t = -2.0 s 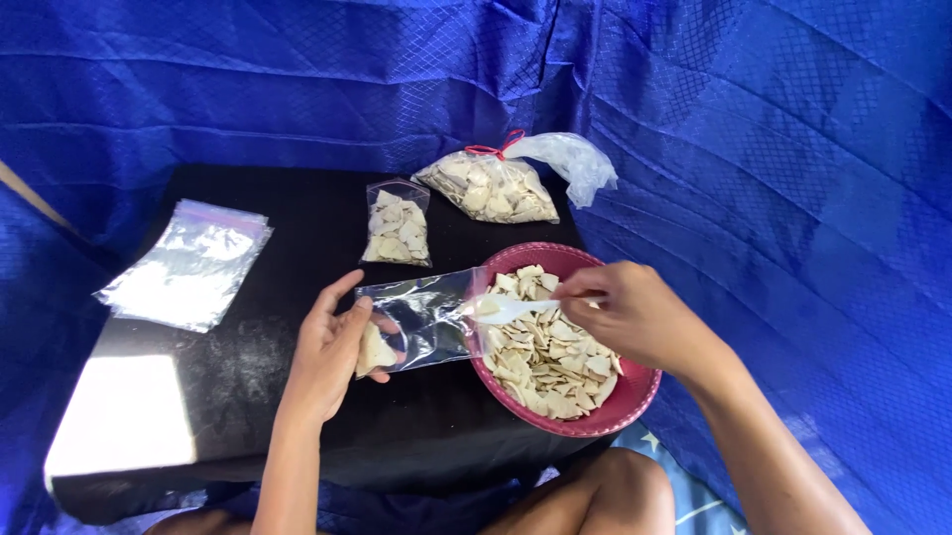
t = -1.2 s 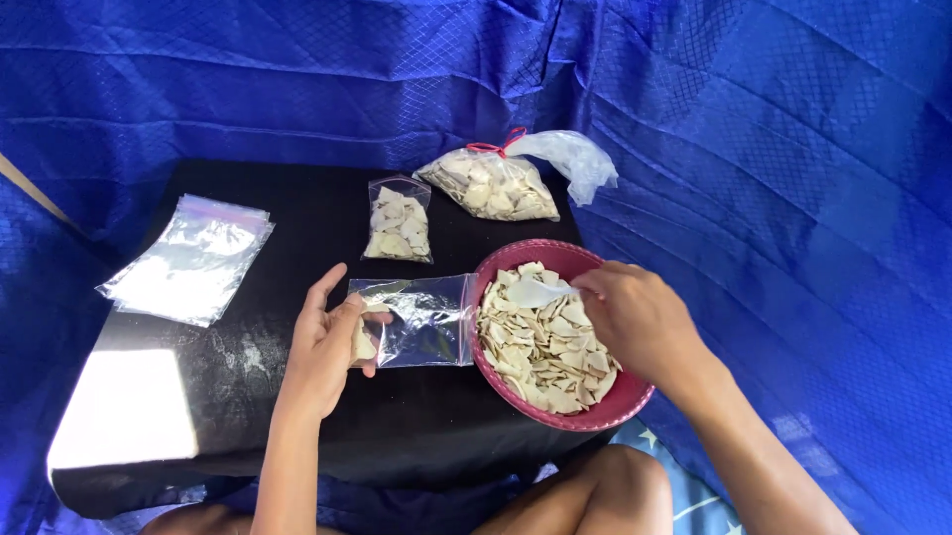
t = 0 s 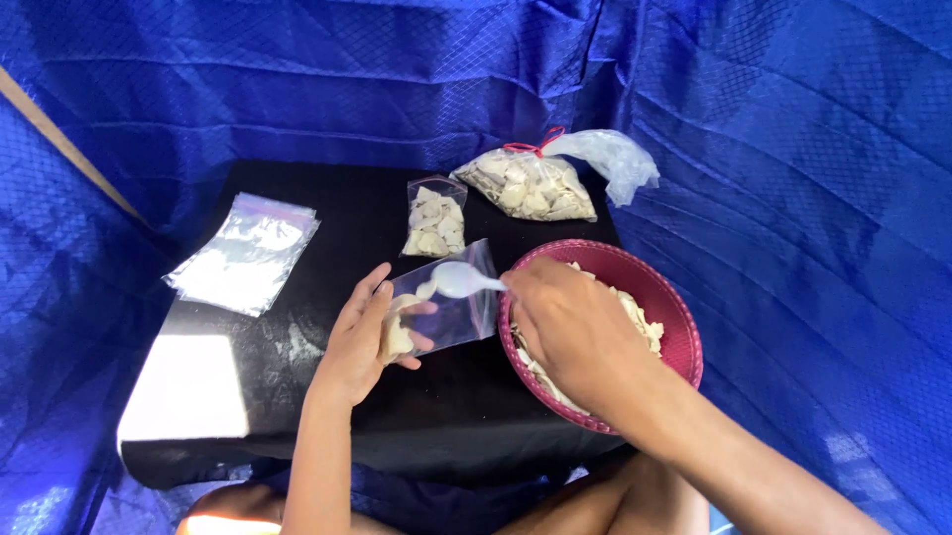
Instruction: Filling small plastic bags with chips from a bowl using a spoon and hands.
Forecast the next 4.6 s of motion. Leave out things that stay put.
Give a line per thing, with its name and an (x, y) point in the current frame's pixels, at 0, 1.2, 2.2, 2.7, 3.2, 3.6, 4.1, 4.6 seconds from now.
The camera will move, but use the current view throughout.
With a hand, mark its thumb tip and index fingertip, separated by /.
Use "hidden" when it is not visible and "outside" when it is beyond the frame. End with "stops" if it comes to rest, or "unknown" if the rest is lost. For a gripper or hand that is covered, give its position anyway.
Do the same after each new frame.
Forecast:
white plastic spoon: (485, 282) (565, 309) (572, 294) (549, 310) (472, 264) (594, 297) (577, 308) (581, 296)
right hand: (517, 310)/(511, 308) (608, 307)/(594, 312) (614, 296)/(596, 293) (598, 303)/(583, 302) (505, 271)/(497, 269) (642, 300)/(628, 292) (614, 308)/(600, 308) (621, 302)/(603, 296)

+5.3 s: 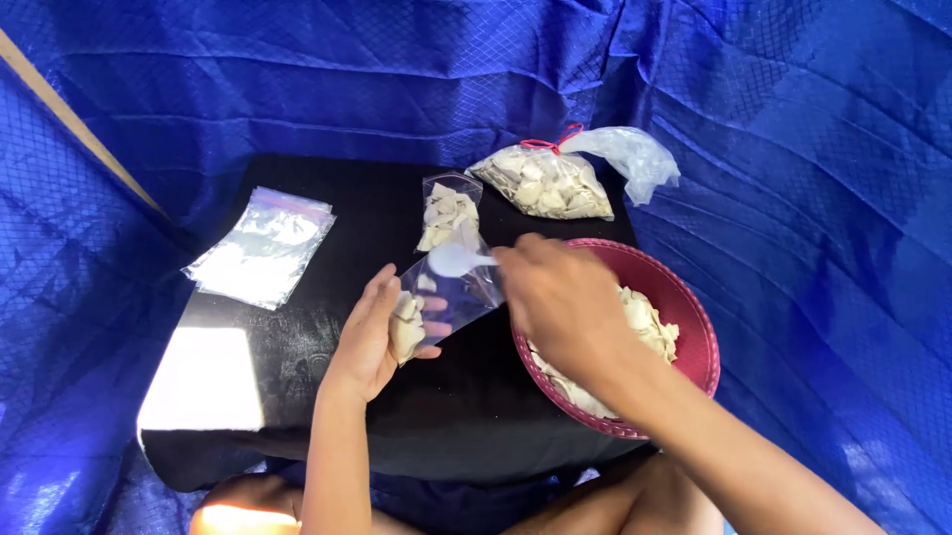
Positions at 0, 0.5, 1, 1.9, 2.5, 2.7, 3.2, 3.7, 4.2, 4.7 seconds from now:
white plastic spoon: (479, 260) (602, 276) (594, 307) (613, 320) (626, 322) (620, 309) (629, 282) (610, 299) (605, 306) (535, 295)
small clear zip bag partly filled with chips: (443, 302) (440, 304) (457, 314) (482, 312) stops
left hand: (387, 282)/(390, 267) (406, 284)/(395, 260) (421, 287)/(403, 259) (518, 383)/(494, 254) (519, 380)/(493, 255) (516, 382)/(491, 255) (515, 372)/(486, 254) stops
right hand: (512, 280)/(502, 269) (651, 291)/(641, 276) (632, 312)/(625, 305) (639, 325)/(632, 323) (653, 325)/(642, 316) (650, 318)/(638, 307) (661, 294)/(657, 283) (646, 306)/(637, 298) (638, 314)/(624, 306) (556, 292)/(569, 302)

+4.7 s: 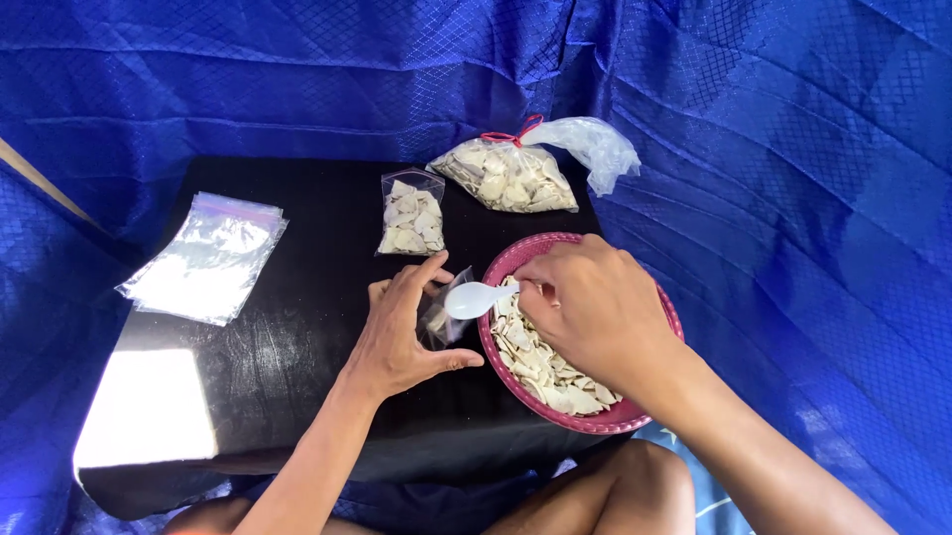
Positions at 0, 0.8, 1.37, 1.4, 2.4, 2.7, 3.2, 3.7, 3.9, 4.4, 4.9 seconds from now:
white plastic spoon: (497, 293) (550, 302) (561, 291) (565, 290) (555, 315) (531, 288) (560, 301) (566, 313) stops
small clear zip bag partly filled with chips: (446, 314) (434, 305) (438, 315) (440, 315) (446, 317) (448, 315) (435, 301) (389, 341) (364, 344) (338, 349) (327, 346)
left hand: (486, 366)/(446, 254) (475, 362)/(436, 245) (483, 369)/(436, 247) (484, 370)/(438, 248) (486, 372)/(446, 252) (487, 368)/(446, 252) (464, 319)/(443, 249) (352, 304)/(413, 286) (272, 359)/(306, 298) (278, 357)/(268, 336) (296, 388)/(256, 340)
right hand: (518, 288)/(532, 297) (586, 310)/(575, 301) (596, 300)/(587, 289) (597, 298)/(593, 286) (591, 319)/(573, 312) (570, 294)/(560, 286) (597, 315)/(600, 306) (425, 362)/(428, 272) (394, 314)/(377, 329) (385, 344)/(402, 292) (393, 340)/(407, 297)

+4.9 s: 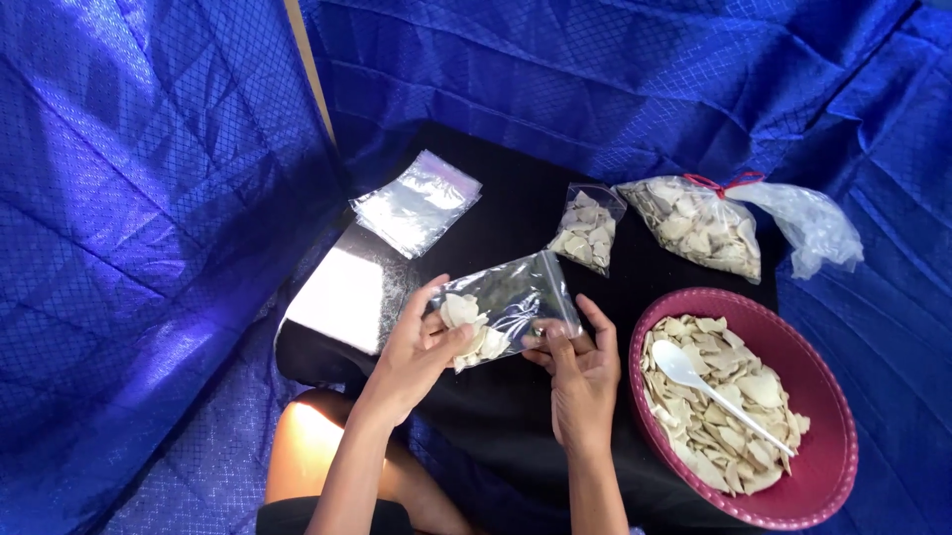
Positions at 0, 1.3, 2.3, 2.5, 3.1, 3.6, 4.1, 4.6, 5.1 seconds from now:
white plastic spoon: (714, 394) (714, 394) (714, 394) (714, 394) (690, 385) (759, 401) (724, 392) (715, 384) (646, 354)
small clear zip bag partly filled with chips: (500, 311) (491, 310) (545, 335) (559, 339) (593, 358) stops
left hand: (468, 332)/(448, 282) (445, 293)/(448, 282) (551, 396)/(571, 290) (568, 391)/(585, 302) (593, 404)/(626, 315) (591, 387)/(608, 308) (591, 388)/(610, 309) (605, 386)/(611, 301) (607, 391)/(609, 295)
right hand: (557, 331)/(578, 300) (547, 331)/(538, 334) (570, 375)/(548, 367) (666, 413)/(660, 379) (733, 418)/(719, 404) (812, 420)/(809, 415) (775, 413)/(767, 402) (764, 413)/(750, 401) (701, 377)/(687, 373)

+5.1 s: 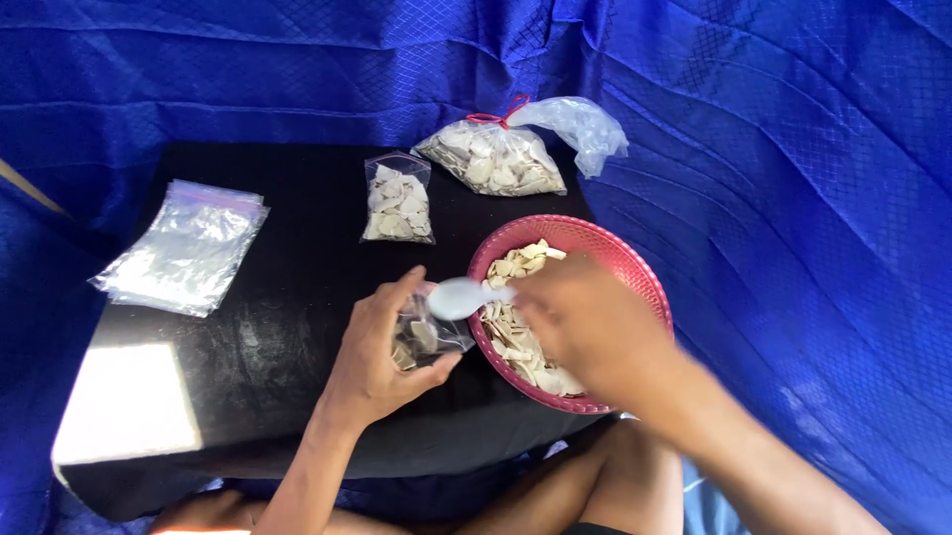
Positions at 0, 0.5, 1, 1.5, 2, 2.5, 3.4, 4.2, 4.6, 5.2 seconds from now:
white plastic spoon: (488, 296) (560, 291) (546, 300) (493, 298) (551, 289) (547, 288) (566, 281) (584, 277) (579, 276) (571, 278)
left hand: (458, 358)/(420, 267) (465, 379)/(430, 269) (455, 361)/(423, 264) (457, 359)/(420, 264) (456, 354)/(417, 259) stops
right hand: (526, 311)/(517, 310) (587, 297)/(580, 291) (577, 313)/(563, 306) (538, 305)/(521, 297) (574, 296)/(578, 300) (574, 294)/(573, 291) (584, 276)/(584, 269) (616, 264)/(627, 261) (596, 284)/(608, 277) (593, 285)/(595, 278)

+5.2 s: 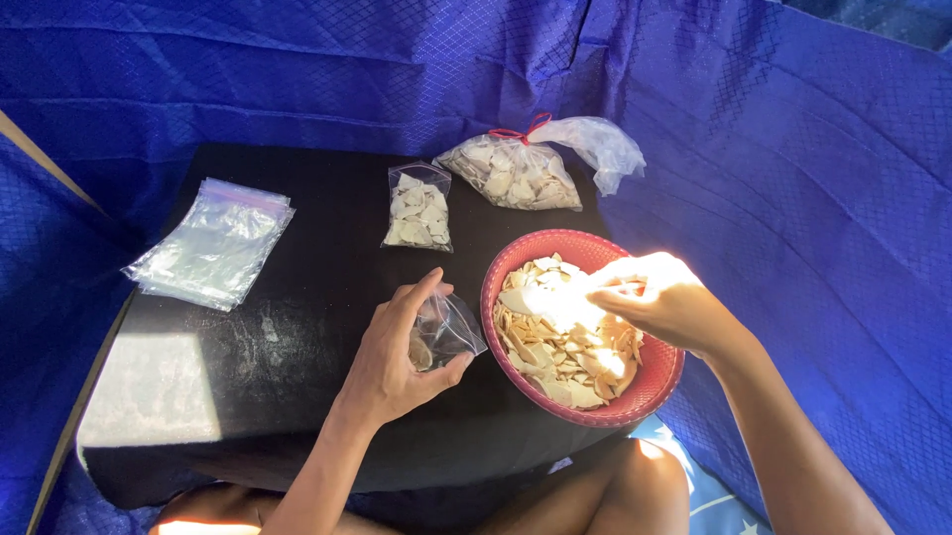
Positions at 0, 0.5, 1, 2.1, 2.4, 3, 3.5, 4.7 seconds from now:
white plastic spoon: (577, 296) (585, 300) (559, 316) stops
small clear zip bag partly filled with chips: (443, 331) (437, 329) (401, 318) (391, 306) (378, 315) (334, 310) (345, 326) (372, 359)
left hand: (468, 359)/(440, 270) (461, 358)/(430, 269) (446, 353)/(374, 257) (325, 357)/(301, 301) (301, 314)/(314, 305) (291, 326)/(241, 280) (307, 320)/(297, 303) (370, 415)/(329, 302)
right hand: (599, 302)/(601, 296) (590, 295)/(595, 292) (429, 329)/(419, 321) (376, 324)/(378, 279) (363, 336)/(381, 277) (393, 338)/(411, 292) (409, 322)/(404, 345) (411, 374)/(405, 391)

